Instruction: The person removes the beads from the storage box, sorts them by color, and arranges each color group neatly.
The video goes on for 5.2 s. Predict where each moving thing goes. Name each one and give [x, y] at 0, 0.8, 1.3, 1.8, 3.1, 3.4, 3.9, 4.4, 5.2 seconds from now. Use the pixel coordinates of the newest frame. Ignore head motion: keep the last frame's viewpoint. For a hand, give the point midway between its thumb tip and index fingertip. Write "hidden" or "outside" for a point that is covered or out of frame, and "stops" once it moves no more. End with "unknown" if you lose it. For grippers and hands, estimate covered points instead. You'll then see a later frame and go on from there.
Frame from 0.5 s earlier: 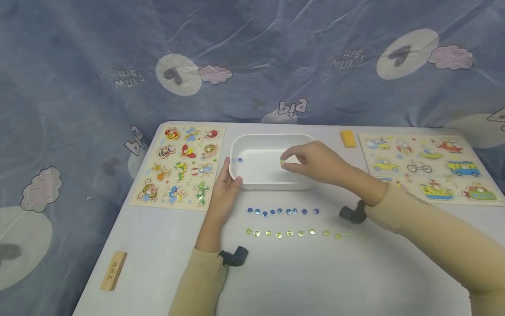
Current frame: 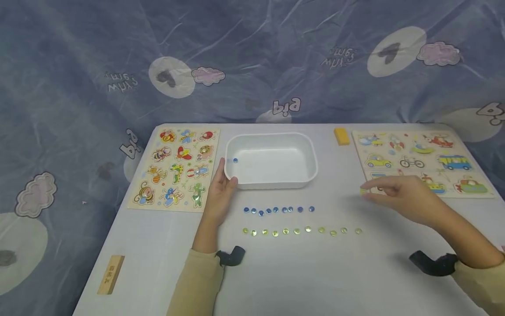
yellow-green glass bead: [363, 191] [373, 230] stops
blue glass bead: [235, 160] [235, 160] [235, 160] [235, 160] [235, 160] [234, 159] [236, 158] [239, 153] [322, 194]
right hand: [369, 195] [379, 233] [386, 215] [332, 165] [240, 160] [239, 161] [241, 160] [245, 155] [329, 197]

